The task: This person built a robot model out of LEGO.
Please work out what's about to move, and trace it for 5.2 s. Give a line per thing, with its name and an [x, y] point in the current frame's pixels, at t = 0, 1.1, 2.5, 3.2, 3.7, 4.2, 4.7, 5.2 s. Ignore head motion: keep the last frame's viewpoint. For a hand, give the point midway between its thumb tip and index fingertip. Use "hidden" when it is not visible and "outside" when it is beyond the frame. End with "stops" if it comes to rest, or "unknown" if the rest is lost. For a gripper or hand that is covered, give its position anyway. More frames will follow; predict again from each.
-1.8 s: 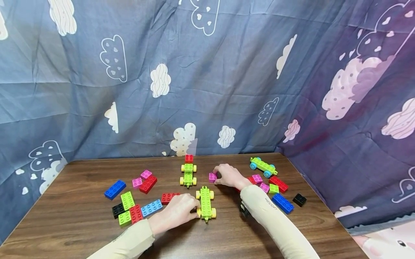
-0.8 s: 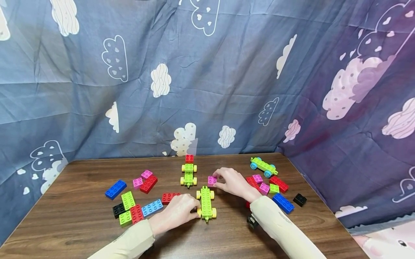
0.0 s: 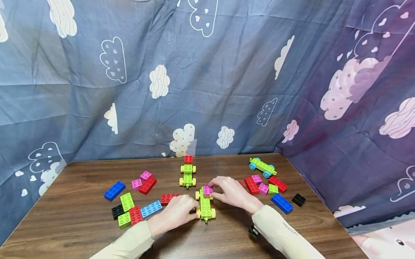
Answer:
left hand: [205, 214] [205, 214] [204, 214] [204, 214] [205, 214] [205, 214] [203, 211] [173, 195]
right hand: [216, 191] [211, 194] [210, 195] [212, 194] [213, 194] [216, 199] [217, 203] [218, 204]

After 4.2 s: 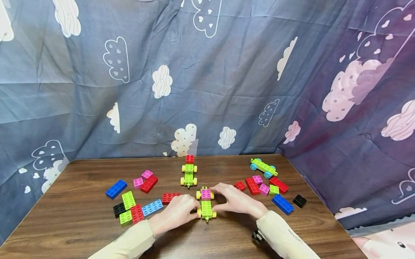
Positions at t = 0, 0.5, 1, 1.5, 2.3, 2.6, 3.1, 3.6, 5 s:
long lime green brick: [128, 200] [128, 200] [128, 200] [128, 200] [132, 198] [133, 197] [134, 196] [134, 196] [139, 187]
left hand: [206, 214] [203, 211] [174, 194] [141, 193] [141, 196] [141, 195] [139, 197] [139, 198] [144, 189]

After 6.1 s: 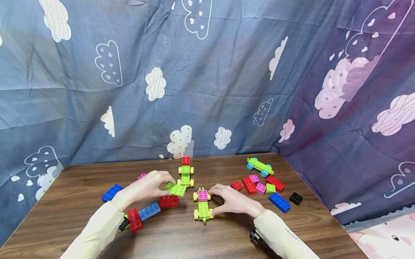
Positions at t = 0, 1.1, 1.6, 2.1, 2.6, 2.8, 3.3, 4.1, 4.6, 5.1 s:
long lime green brick: [176, 189] [195, 192] [199, 194] [200, 195] [202, 195] stops
left hand: [180, 190] [199, 193] [203, 195] [205, 195] [207, 193] [208, 193] [210, 199] stops

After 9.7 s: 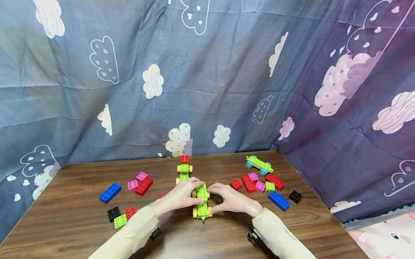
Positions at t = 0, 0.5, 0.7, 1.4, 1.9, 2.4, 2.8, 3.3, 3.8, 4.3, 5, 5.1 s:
left hand: [210, 192] [207, 190] [206, 190] [206, 190] [206, 190] [207, 190] [203, 188] [186, 186] [196, 199] [203, 201] stops

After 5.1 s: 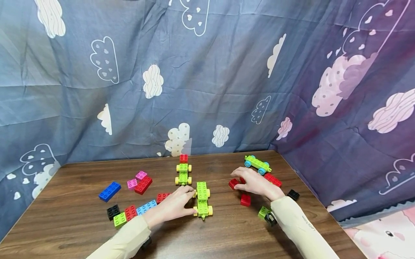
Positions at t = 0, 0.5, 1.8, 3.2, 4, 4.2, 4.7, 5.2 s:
small red square brick: [234, 183] [234, 184] [221, 181] [202, 182] stops
left hand: [202, 201] [202, 202] [202, 201] [202, 201] [205, 192] stops
right hand: [239, 182] [241, 184] [226, 181] [206, 184] stops

